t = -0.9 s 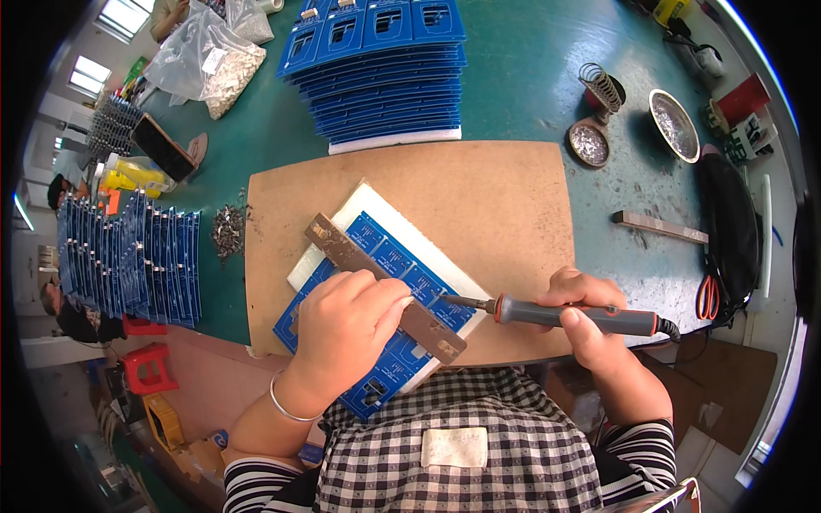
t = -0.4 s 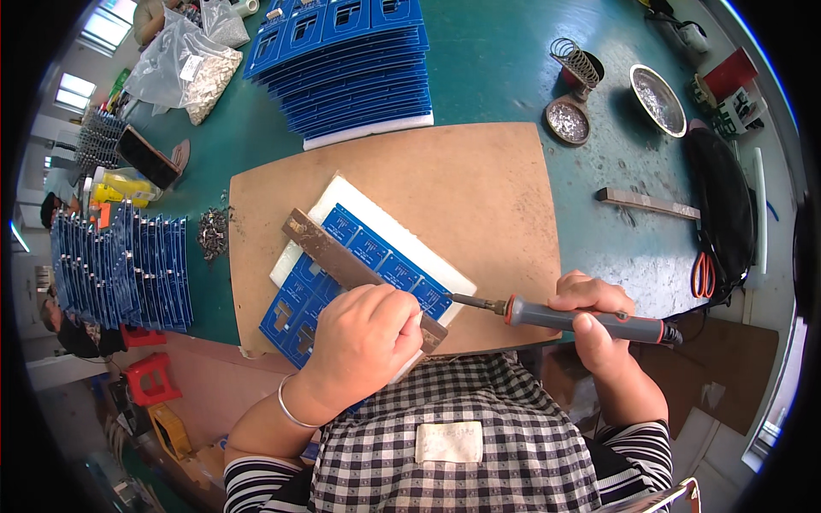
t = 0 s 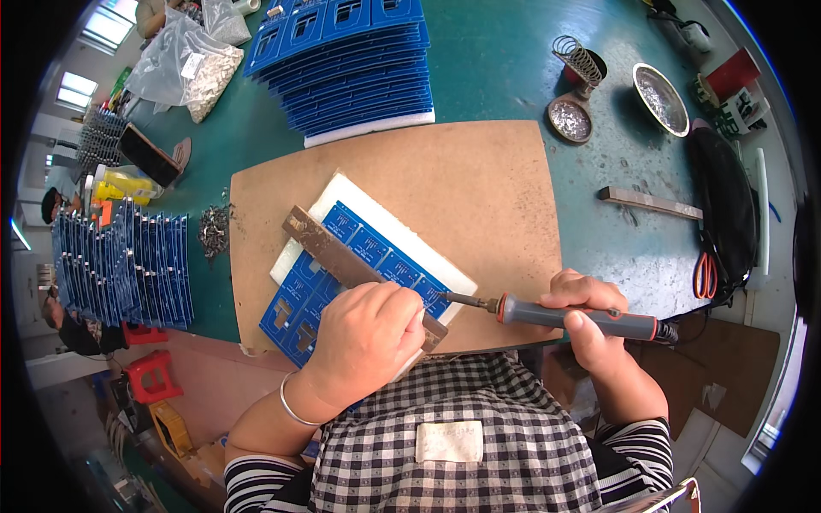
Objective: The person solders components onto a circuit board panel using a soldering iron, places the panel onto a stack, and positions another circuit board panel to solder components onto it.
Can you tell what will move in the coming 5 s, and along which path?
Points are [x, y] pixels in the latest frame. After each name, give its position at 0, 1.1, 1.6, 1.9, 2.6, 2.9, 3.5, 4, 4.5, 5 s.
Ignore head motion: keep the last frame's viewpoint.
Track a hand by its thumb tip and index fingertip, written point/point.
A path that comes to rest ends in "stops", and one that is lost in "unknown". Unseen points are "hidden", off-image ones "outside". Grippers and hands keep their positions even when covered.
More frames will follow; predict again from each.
gray soldering iron: [558, 315] [565, 312] [561, 325] [561, 324] [564, 328] [603, 305] [653, 207] [654, 217] stops
flat rusty metal bar: [364, 278] [364, 278] [364, 278] [364, 278] [364, 278] [364, 278] [364, 278] [364, 264] [524, 241] [552, 245]
blue circuit board panel: [353, 304] [353, 304] [353, 304] [353, 304] [353, 304] [353, 304] [353, 304] [348, 307] [319, 285] [320, 304]
left hand: [405, 315]/[408, 313] [404, 310]/[402, 309] [412, 322]/[415, 321] [412, 319]/[414, 321] [409, 307]/[407, 301] [268, 279]/[258, 299] [226, 333]/[249, 340] [309, 343]/[337, 346] [324, 364]/[333, 348] [270, 322]/[255, 298]
right hand: [558, 316]/[543, 303] [574, 312]/[553, 295] [566, 328]/[549, 313] [562, 326]/[546, 311] [561, 329]/[546, 314] [638, 303]/[608, 293] [664, 234]/[654, 218] [367, 289]/[362, 234] [517, 249]/[522, 190] [549, 251]/[557, 206]

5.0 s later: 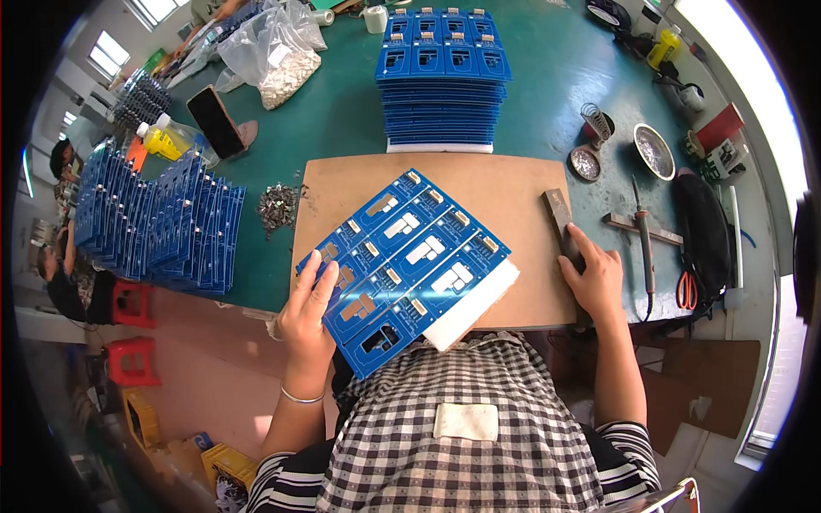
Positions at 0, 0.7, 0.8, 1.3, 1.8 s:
blue circuit board panel: [402, 269] [364, 271] [362, 271] [356, 263] [357, 255]
left hand: [335, 290]/[333, 261] [288, 304]/[299, 282] [286, 305]/[297, 284] [281, 290]/[290, 272] [309, 272]/[315, 249]

